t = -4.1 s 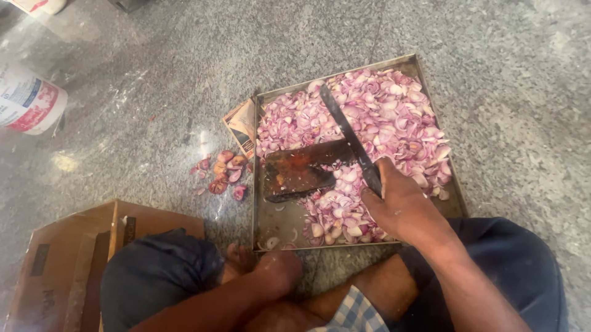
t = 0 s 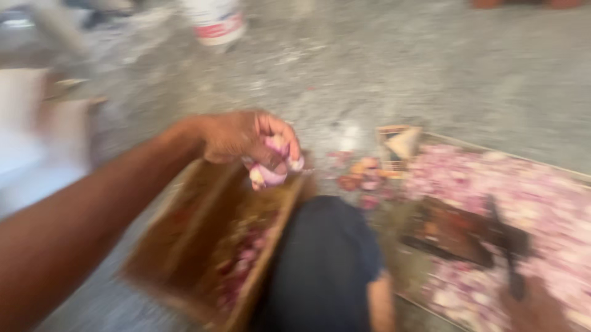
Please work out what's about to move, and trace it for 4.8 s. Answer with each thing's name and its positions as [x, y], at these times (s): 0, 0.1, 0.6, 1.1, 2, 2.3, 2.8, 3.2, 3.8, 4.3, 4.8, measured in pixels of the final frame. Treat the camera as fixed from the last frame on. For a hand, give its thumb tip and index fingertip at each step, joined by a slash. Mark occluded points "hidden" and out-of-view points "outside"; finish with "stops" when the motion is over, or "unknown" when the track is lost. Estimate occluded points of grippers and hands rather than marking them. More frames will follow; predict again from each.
black kitchen knife: hidden [497, 251] [481, 252] [472, 257] hidden hidden [435, 226] [431, 223] [438, 237] [432, 229] [425, 229]
handful of peeled onions: [274, 164] [334, 170] [379, 269] hidden hidden hidden hidden hidden hidden hidden hidden
peeled pink onion: hidden hidden hidden [430, 228] hidden hidden [439, 243] [437, 243] [437, 241] stops
left hand: [278, 176]/[293, 167] [334, 184]/[353, 174] [379, 272]/[401, 271] [425, 233]/[434, 218] [437, 242]/[437, 243] [434, 239]/[434, 241] [433, 240]/[431, 240] [431, 240]/[430, 238] [429, 235]/[425, 234] stops

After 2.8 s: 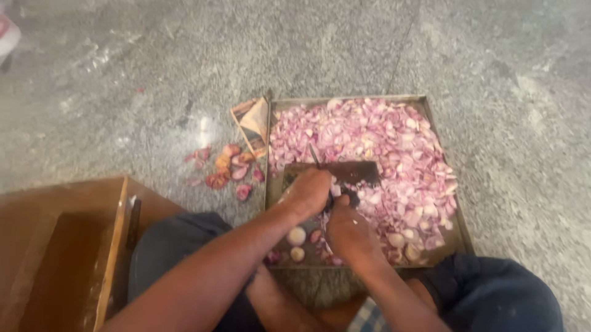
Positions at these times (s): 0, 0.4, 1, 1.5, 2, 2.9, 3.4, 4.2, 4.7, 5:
black kitchen knife: [323, 175] [319, 174] [330, 183] [322, 179] [318, 181] [321, 186] [321, 191] [345, 177] hidden hidden
large pale peeled onion: [296, 236] [296, 236] [296, 236] [296, 236] [296, 236] [296, 236] [296, 236] [313, 190] [318, 189] [320, 189]
left hand: [327, 187]/[326, 188] [326, 188]/[324, 187] [324, 184]/[321, 185] [320, 185]/[322, 183] [320, 186]/[319, 183] [314, 186]/[316, 183] [311, 189]/[310, 182] [313, 197]/[311, 178] [316, 189]/[317, 188] [315, 190]/[316, 188]
right hand: [335, 219]/[342, 211] [327, 221]/[340, 211] [347, 219]/[351, 206] [338, 219]/[345, 209] [331, 216]/[339, 205] [331, 227]/[340, 209] [328, 233]/[339, 215] [347, 220]/[362, 204] [341, 228]/[345, 215] [335, 223]/[337, 213]

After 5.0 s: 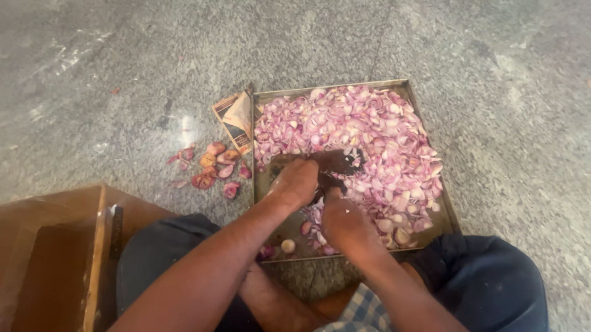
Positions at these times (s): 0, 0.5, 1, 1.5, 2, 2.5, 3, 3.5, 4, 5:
small pale peeled onion: [288, 246] [288, 246] [288, 246] [288, 246] [288, 246] [288, 246] [288, 246] [288, 246] [288, 246] [305, 180]
left hand: [310, 180]/[311, 177] [310, 180]/[308, 180] [312, 183]/[308, 180] [314, 181]/[314, 181] [309, 176]/[309, 174] [309, 177]/[311, 172] [313, 162]/[310, 161] [309, 170]/[311, 166] [303, 183]/[304, 179] [303, 183]/[298, 177]
right hand: [332, 210]/[333, 200] [322, 207]/[329, 196] [317, 197]/[311, 223] [314, 205]/[318, 206] [331, 206]/[334, 196] [323, 204]/[326, 194] [313, 207]/[323, 190] [307, 210]/[325, 202] [321, 214]/[325, 204] [330, 221]/[338, 203]

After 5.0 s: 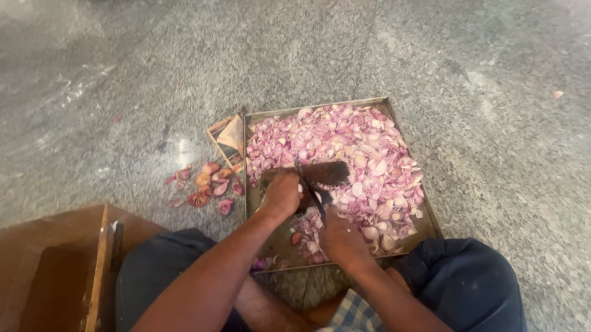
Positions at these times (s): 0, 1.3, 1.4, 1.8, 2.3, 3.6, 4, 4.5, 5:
black kitchen knife: [313, 195] [310, 189] [310, 189] [307, 188] [305, 189] [340, 189] [322, 185] stops
small pale peeled onion: [299, 188] [315, 186] [316, 186] [314, 185] [313, 186] hidden hidden hidden hidden
left hand: [300, 193]/[295, 189] [304, 188]/[305, 188] [306, 187]/[307, 188] [302, 186]/[305, 185] [302, 187]/[305, 185] [301, 247]/[306, 230] [264, 205]/[265, 202] [298, 239]/[299, 238] [309, 259]/[311, 255]
right hand: [326, 229]/[333, 211] [318, 216]/[326, 205] [326, 222]/[333, 209] [318, 221]/[324, 208] [311, 224]/[323, 208] [349, 227]/[358, 210] [330, 222]/[340, 204] stops

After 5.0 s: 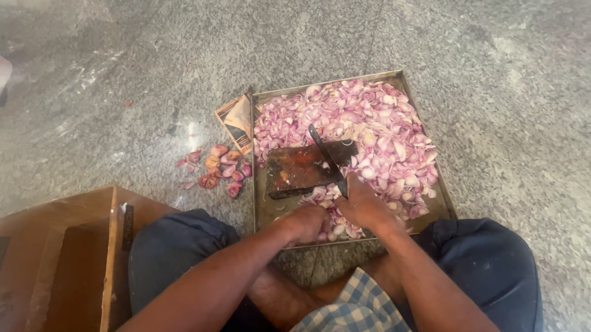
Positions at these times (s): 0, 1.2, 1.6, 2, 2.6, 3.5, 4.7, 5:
black kitchen knife: [330, 162] [333, 161] [327, 165] [324, 168] [319, 171] [311, 177] [322, 160] [310, 171]
left hand: [321, 237]/[324, 233] [279, 241]/[275, 239] [276, 242]/[277, 238] [287, 178]/[291, 167] [305, 167]/[306, 166] [308, 167]/[306, 166] [309, 169]/[312, 160] [303, 172]/[304, 170]
right hand: [339, 198]/[350, 180] [340, 197]/[351, 178] [338, 200]/[348, 181] [335, 203]/[344, 188] [332, 210]/[337, 188] [312, 207]/[328, 178] [327, 200]/[340, 182] [319, 207]/[332, 189]

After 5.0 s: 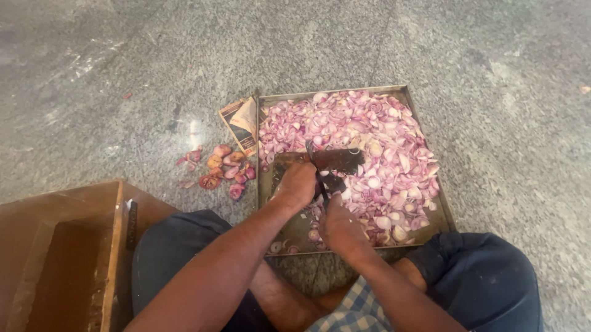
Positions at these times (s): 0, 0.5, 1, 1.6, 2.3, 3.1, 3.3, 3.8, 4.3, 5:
black kitchen knife: [319, 177] [313, 173] [319, 175] [358, 177] [326, 180] [312, 182] [312, 179] [314, 182] [348, 182] [355, 173]
left hand: [310, 178]/[312, 176] [311, 176]/[314, 176] [310, 177]/[312, 175] [319, 229]/[318, 223] [311, 178]/[308, 173] [311, 176]/[309, 175] [308, 174]/[308, 174] [309, 177]/[311, 176] [301, 196]/[302, 150] [324, 243]/[323, 241]
right hand: [326, 213]/[339, 196] [324, 209]/[334, 197] [318, 206]/[334, 186] [359, 211]/[371, 200] [334, 216]/[337, 201] [323, 205]/[329, 193] [320, 205]/[328, 189] [324, 207]/[331, 195] [361, 210]/[367, 195] [359, 212]/[372, 201]

